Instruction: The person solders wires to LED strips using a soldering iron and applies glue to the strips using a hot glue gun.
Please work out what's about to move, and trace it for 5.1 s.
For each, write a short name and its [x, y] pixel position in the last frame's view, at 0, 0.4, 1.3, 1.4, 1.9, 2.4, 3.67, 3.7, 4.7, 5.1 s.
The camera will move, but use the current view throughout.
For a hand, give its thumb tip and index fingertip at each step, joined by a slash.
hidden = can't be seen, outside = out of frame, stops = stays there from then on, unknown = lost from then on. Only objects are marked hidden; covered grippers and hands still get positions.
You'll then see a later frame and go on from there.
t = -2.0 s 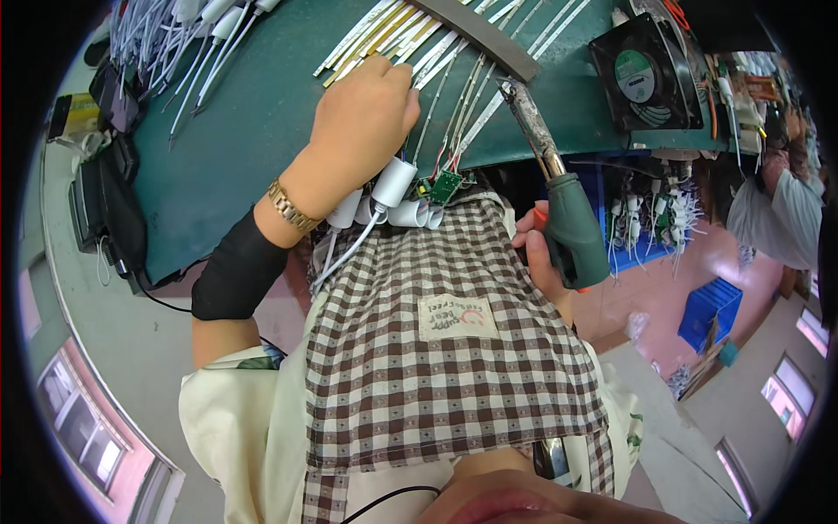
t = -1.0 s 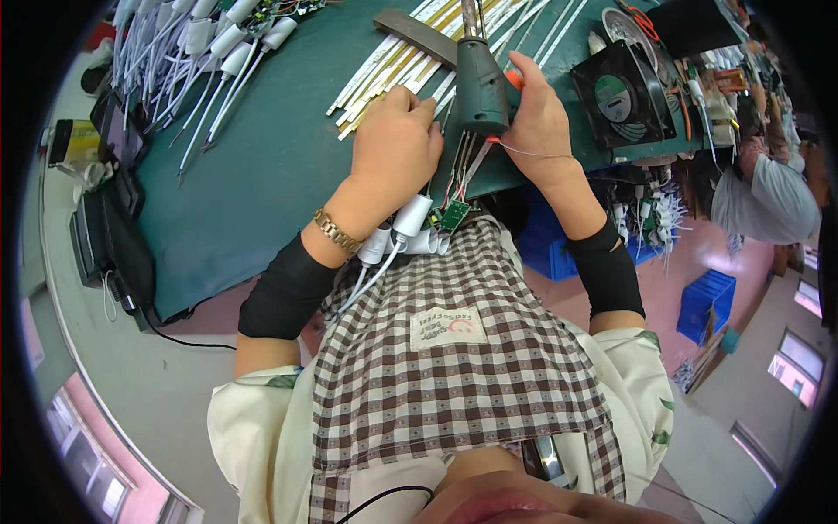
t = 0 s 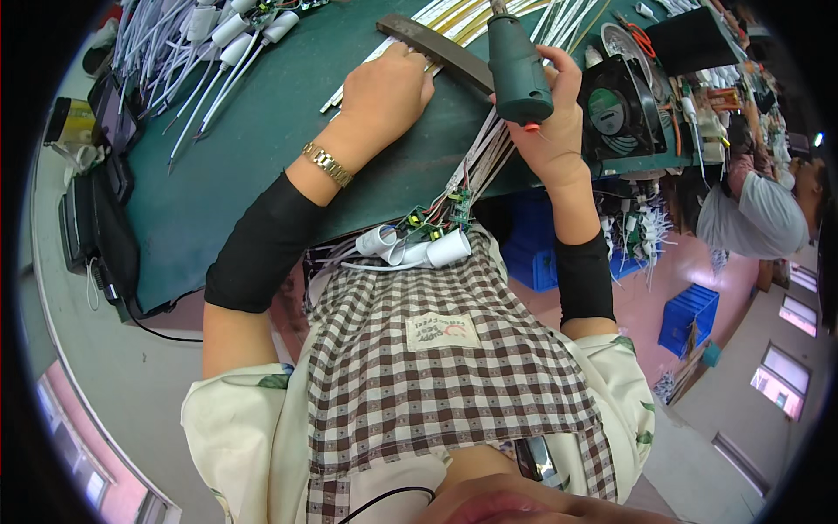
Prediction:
green soldering gun: [515, 59] [528, 46] [505, 40] [503, 33] [503, 38] [486, 61] [493, 59] [492, 58] [477, 44] [465, 88]
bunch of white and yellow LED strips: [439, 24] [444, 22] [445, 21] [443, 18] [439, 26] [412, 63] [423, 57] [423, 56] [413, 50] [414, 78]
bunch of LED strips wired to drivers: [487, 151] [487, 151] [487, 151] [487, 151] [487, 151] [487, 151] [484, 159] [484, 158] [488, 158] [462, 174]
left hand: [421, 77]/[414, 73] [428, 82]/[415, 81] [420, 68]/[414, 71] [415, 68]/[408, 70] [404, 73]/[398, 77] [387, 105]/[371, 117] [423, 91]/[392, 52] [424, 92]/[392, 55] [404, 68]/[397, 61] [405, 151]/[397, 93]
right hand: [496, 98]/[543, 50] [497, 90]/[547, 43] [499, 83]/[540, 45] [496, 79]/[537, 43] [488, 83]/[535, 32] [483, 107]/[516, 53] [484, 102]/[526, 56] [484, 102]/[525, 56] [476, 88]/[515, 50] [477, 135]/[507, 90]

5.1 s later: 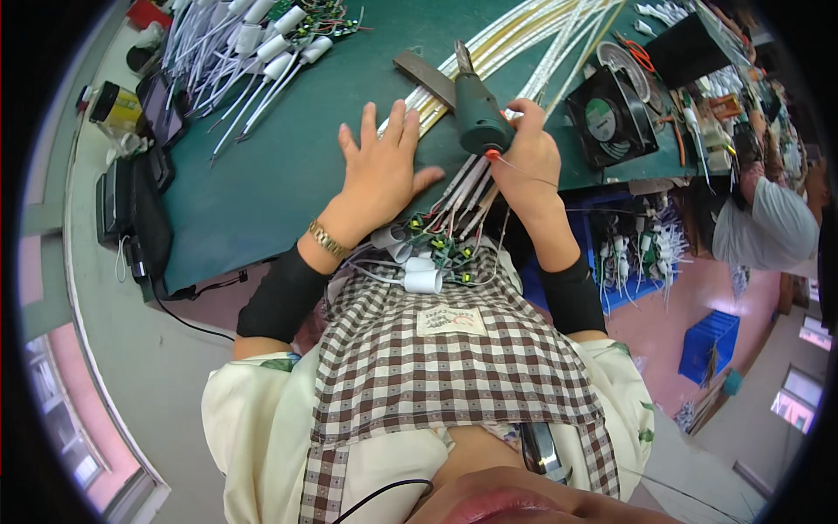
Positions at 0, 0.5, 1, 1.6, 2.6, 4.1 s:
green soldering gun: [477, 107] [583, 113] [583, 135] [600, 153] [573, 136] [505, 104]
bunch of white and yellow LED strips: [432, 100] [448, 96] [437, 114] [423, 103] [415, 106] [432, 105]
bunch of LED strips wired to drivers: [471, 181] [488, 171] stops
left hand: [424, 166]/[417, 113] [430, 167]/[406, 120] [392, 189]/[384, 137] [365, 151]/[365, 100] [404, 139]/[393, 139] [420, 153]/[410, 166]
right hand: [490, 151]/[513, 108] [536, 143]/[563, 122] [537, 168]/[549, 136] [561, 182]/[567, 158] [545, 167]/[542, 139] [486, 140]/[536, 99]

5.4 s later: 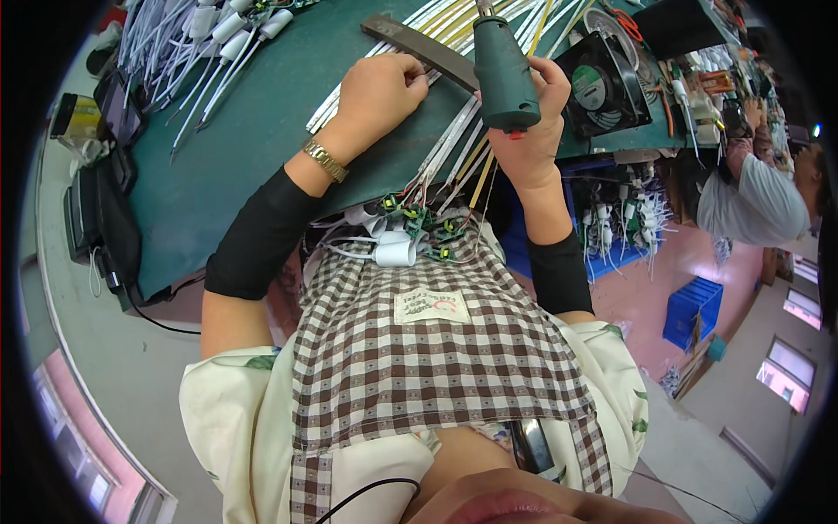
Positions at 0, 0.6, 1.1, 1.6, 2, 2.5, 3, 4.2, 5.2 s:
green soldering gun: [501, 65] [503, 59] [494, 64] [495, 72] [501, 70] [514, 68] [505, 77] [608, 171] [523, 138]
bunch of white and yellow LED strips: [426, 37] [424, 32] [415, 57] [407, 65] [407, 62] [403, 62] [402, 69] [378, 105] [378, 105]
driver board with white cap and cable: hidden hidden hidden hidden hidden hidden hidden [271, 25] [396, 238]
left hand: [421, 80]/[415, 75] [414, 76]/[404, 74] [417, 74]/[404, 75] [389, 104]/[383, 119] [393, 108]/[384, 105] [403, 113]/[405, 108] [397, 136]/[395, 135] [315, 34]/[311, 32] [380, 231]/[378, 213]
right hand: [485, 92]/[531, 62] [479, 87]/[529, 47] [483, 73]/[543, 29] [485, 84]/[553, 43] [493, 83]/[554, 47] [486, 78]/[571, 42] [493, 92]/[574, 58] [551, 175]/[572, 155] [458, 199]/[472, 149]

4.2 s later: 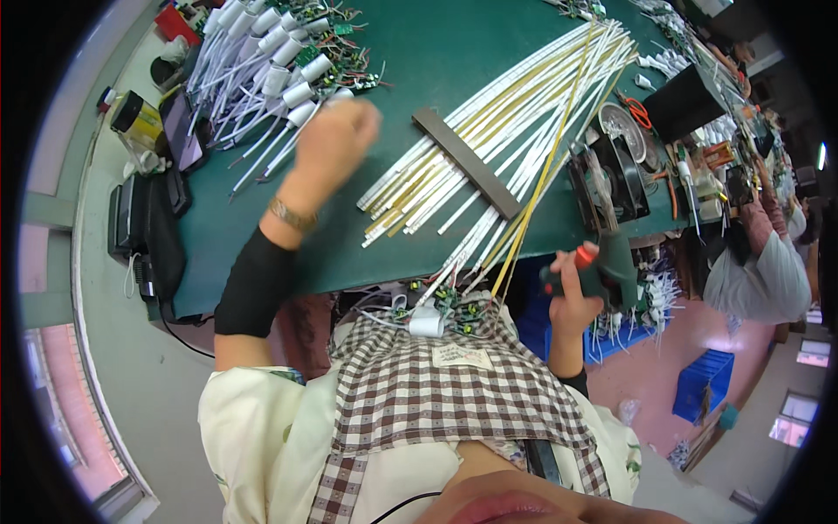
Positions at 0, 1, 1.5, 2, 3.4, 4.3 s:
green soldering gun: [613, 255] [541, 232] [520, 247] [516, 247] [556, 292] [515, 317]
driver board with white cap and cable: [338, 102] [432, 309] [442, 317] [449, 314] [398, 289] [396, 291]
left hand: [375, 120]/[371, 117] [419, 302]/[421, 287] [443, 304]/[443, 293] [447, 299]/[460, 288] [427, 236]/[421, 237] [425, 239]/[419, 236]
right hand: [563, 262]/[582, 243] [486, 281]/[500, 239] [474, 291]/[486, 264] [474, 289]/[489, 250] [506, 316]/[517, 290] [493, 338]/[497, 319]

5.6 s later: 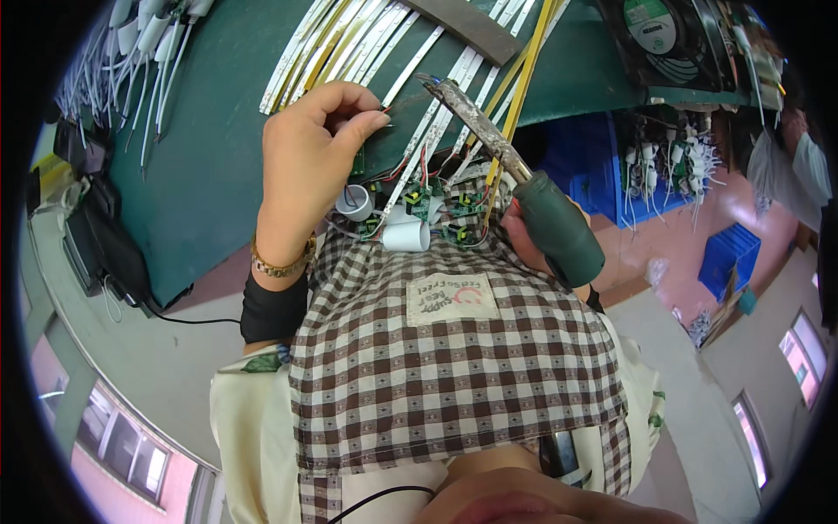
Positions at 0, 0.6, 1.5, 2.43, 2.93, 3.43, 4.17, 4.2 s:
green soldering gun: [545, 207] [542, 204] [534, 208] [553, 191] [549, 194] [563, 195] [566, 203] [566, 203]
right hand: [502, 221]/[507, 195] [502, 224]/[504, 209] [504, 228]/[506, 203] [514, 226]/[519, 202] [506, 229]/[510, 203] [509, 220]/[517, 191] [524, 219]/[521, 209] [524, 218]/[520, 211]

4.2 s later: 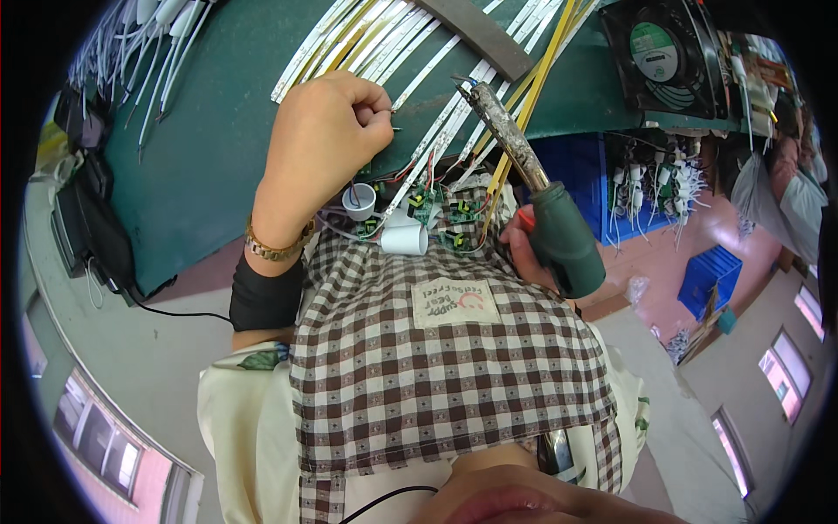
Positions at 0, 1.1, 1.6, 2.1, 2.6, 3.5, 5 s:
green soldering gun: [558, 216] [551, 217] [546, 215] [541, 218] [550, 220] [517, 223] [549, 222]
driver board with white cap and cable: [359, 195] hidden [360, 205] [354, 201] [351, 163] [332, 217] [330, 206]
left hand: [374, 118]/[377, 111] [382, 135]/[385, 128] [377, 124]/[371, 117] [361, 135]/[354, 146] [370, 147]/[366, 147] [363, 134]/[355, 137] [363, 128]/[355, 131]
right hand: [517, 229]/[513, 222] [513, 229]/[515, 208] [493, 235]/[504, 209] [491, 236]/[503, 210] [509, 235]/[509, 219] [487, 254]/[494, 223] [510, 235]/[510, 208]

